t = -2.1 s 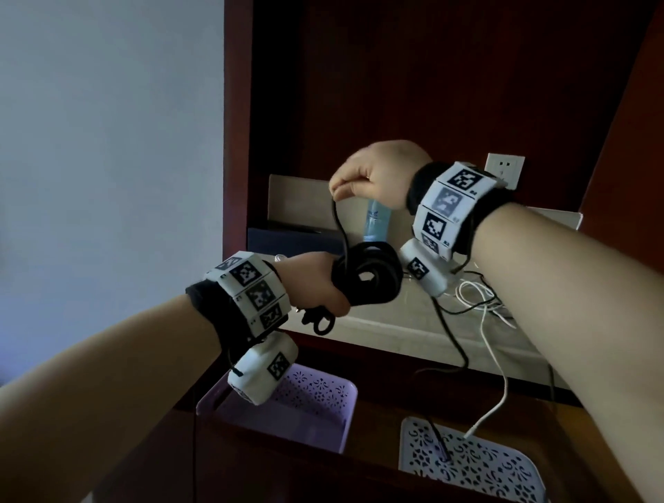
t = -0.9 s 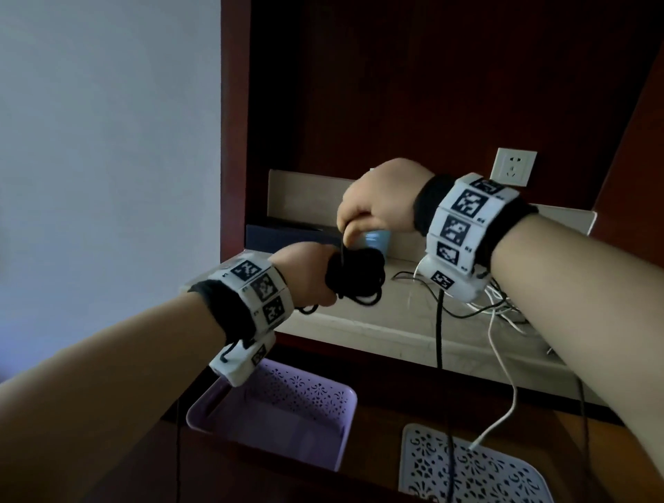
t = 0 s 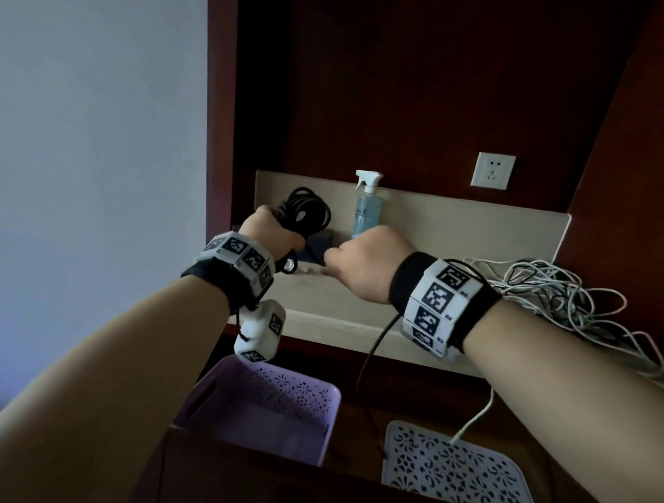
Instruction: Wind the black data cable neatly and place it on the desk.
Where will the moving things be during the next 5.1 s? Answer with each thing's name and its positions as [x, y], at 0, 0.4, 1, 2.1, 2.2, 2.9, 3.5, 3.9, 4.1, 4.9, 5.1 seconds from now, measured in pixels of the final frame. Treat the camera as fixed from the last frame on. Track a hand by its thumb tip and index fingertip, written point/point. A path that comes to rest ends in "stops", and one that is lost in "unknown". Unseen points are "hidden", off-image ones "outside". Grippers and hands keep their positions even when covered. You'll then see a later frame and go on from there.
coiled black data cable: [302, 216] [371, 290] [313, 205] [362, 262] [366, 264] [372, 247] [374, 261] [374, 261] [382, 246] [356, 229] [351, 222]
left hand: [302, 243]/[282, 227] [348, 308]/[340, 290] [334, 223]/[319, 224] [338, 286]/[333, 244] [343, 288]/[338, 244] [364, 220]/[363, 226] [383, 266]/[384, 226] [367, 265]/[375, 221] [381, 251]/[373, 212] [368, 249]/[346, 206] [354, 238]/[335, 211]
right hand: [328, 259]/[334, 260] [331, 228]/[336, 233] [332, 241]/[336, 243] [347, 227]/[373, 242] [347, 229]/[371, 244] [378, 225]/[408, 239] [399, 243]/[400, 250] [394, 225]/[394, 246] [406, 210]/[403, 234] [386, 199]/[393, 229] [386, 206]/[391, 233]

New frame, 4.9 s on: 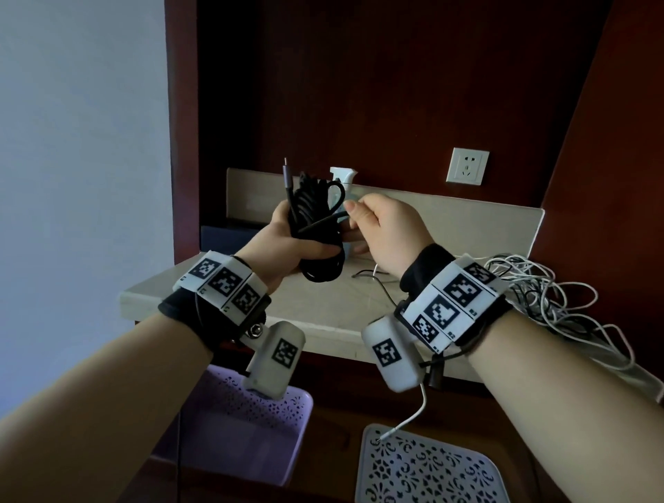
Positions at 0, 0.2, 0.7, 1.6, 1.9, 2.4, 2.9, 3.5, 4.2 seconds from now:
coiled black data cable: [317, 228] [312, 221] [306, 215] [361, 298] [347, 276] [348, 255] [322, 240] [315, 243] [320, 258]
left hand: [331, 249]/[309, 204] [316, 238]/[297, 209] [296, 230]/[298, 194] [350, 301]/[353, 268] [345, 286]/[354, 269] [355, 285]/[330, 241] [326, 276]/[313, 205] [315, 280]/[311, 202] [325, 295]/[318, 221]
right hand: [346, 196]/[355, 228] [347, 203]/[353, 232] [377, 220]/[371, 220] [349, 248]/[343, 222] [389, 236]/[395, 198] [389, 215]/[391, 178] [375, 189]/[376, 178] [356, 218]/[344, 219] [364, 249]/[356, 240]

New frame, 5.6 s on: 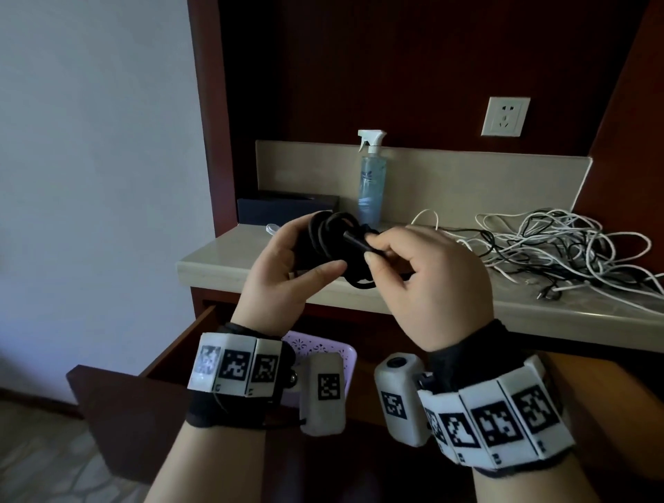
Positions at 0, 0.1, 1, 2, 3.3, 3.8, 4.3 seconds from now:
coiled black data cable: [337, 244] [339, 251] [369, 247] [373, 241] [371, 218] [361, 228] [360, 298]
left hand: [348, 267]/[329, 219] [348, 275]/[337, 227] [365, 264]/[363, 218] [374, 236]/[369, 214] [369, 229]/[372, 195] [352, 235]/[361, 198] [341, 212]/[349, 209]
right hand: [370, 250]/[365, 241] [373, 257]/[369, 249] [402, 249]/[400, 246] [399, 249]/[397, 244] [387, 207]/[384, 207] [376, 231]/[379, 225] [356, 264]/[350, 270]

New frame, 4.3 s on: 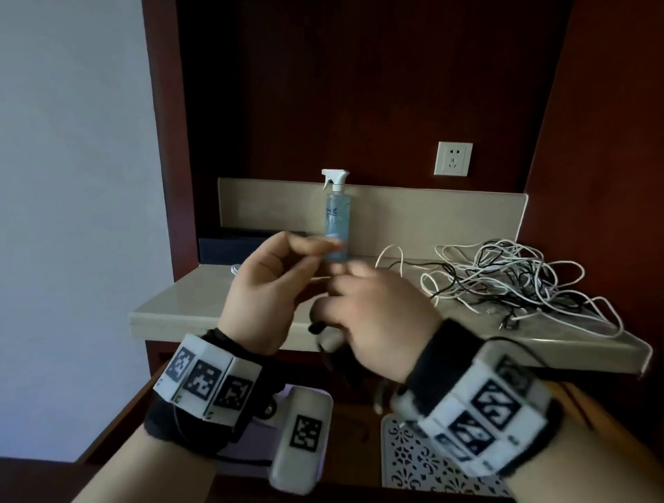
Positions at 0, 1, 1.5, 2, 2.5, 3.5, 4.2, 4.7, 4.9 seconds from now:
coiled black data cable: [338, 351] [410, 423] [428, 424] [399, 393] [300, 276] [338, 242] [338, 284] [299, 245] [290, 230]
left hand: [314, 262]/[324, 260] [379, 401]/[375, 385] [417, 445]/[417, 405] [380, 396]/[379, 386] [300, 282]/[298, 276] [339, 265]/[320, 232] [358, 268]/[345, 248] [280, 238]/[275, 226] [267, 228]/[276, 222]
right hand: [333, 315]/[326, 321] [416, 392]/[423, 393] [432, 397]/[436, 402] [439, 361]/[441, 369] [453, 264]/[455, 279] [348, 257]/[353, 231] [347, 265]/[340, 249] [387, 242]/[377, 248] [408, 247]/[411, 265]

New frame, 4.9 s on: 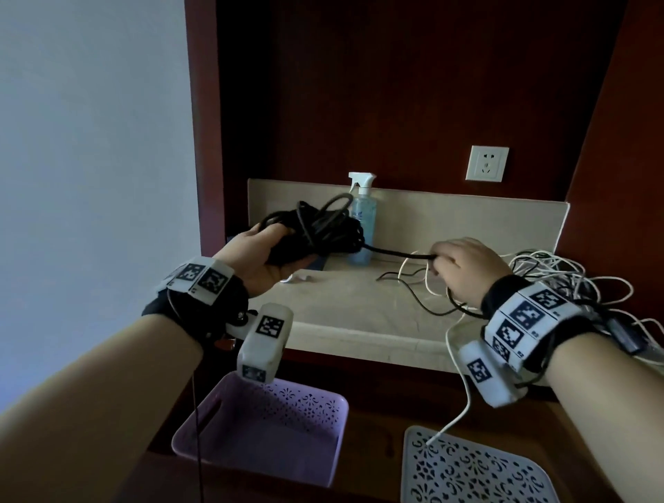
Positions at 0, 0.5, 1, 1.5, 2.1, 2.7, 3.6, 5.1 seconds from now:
coiled black data cable: [313, 231] [332, 222] [395, 259] [310, 188] [374, 268] [325, 202] [397, 232] [377, 253]
left hand: [290, 229]/[300, 223] [311, 216]/[318, 216] [373, 243]/[387, 237] [294, 193]/[308, 199] [348, 256]/[361, 236] [303, 204]/[304, 198] [370, 228]/[378, 213] [397, 262]/[373, 223]
right hand: [433, 253]/[436, 272] [405, 268]/[393, 264] [376, 201]/[370, 213] [355, 277]/[360, 290] [365, 205]/[361, 213] [342, 278]/[353, 280] [378, 258]/[377, 266] [397, 230]/[407, 258]

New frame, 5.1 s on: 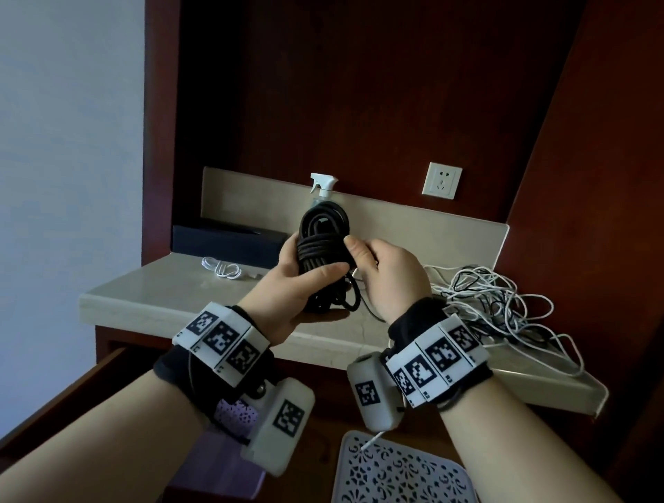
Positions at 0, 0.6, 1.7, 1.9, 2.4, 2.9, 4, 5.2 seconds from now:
coiled black data cable: [325, 255] [337, 283] [338, 308] [344, 309] [347, 299] [321, 287] [319, 280] [331, 272]
left hand: [344, 266]/[324, 225] [344, 302]/[343, 244] [347, 330]/[320, 277] [354, 341]/[330, 272] [360, 332]/[330, 261] [338, 329]/[311, 257] [312, 287]/[359, 274] [320, 239]/[343, 258]
right hand: [347, 233]/[354, 263] [411, 273]/[402, 264] [391, 305]/[378, 299] [377, 307]/[370, 312] [378, 292]/[376, 290] [338, 282]/[338, 289] [377, 240]/[366, 236] [392, 224]/[362, 217]

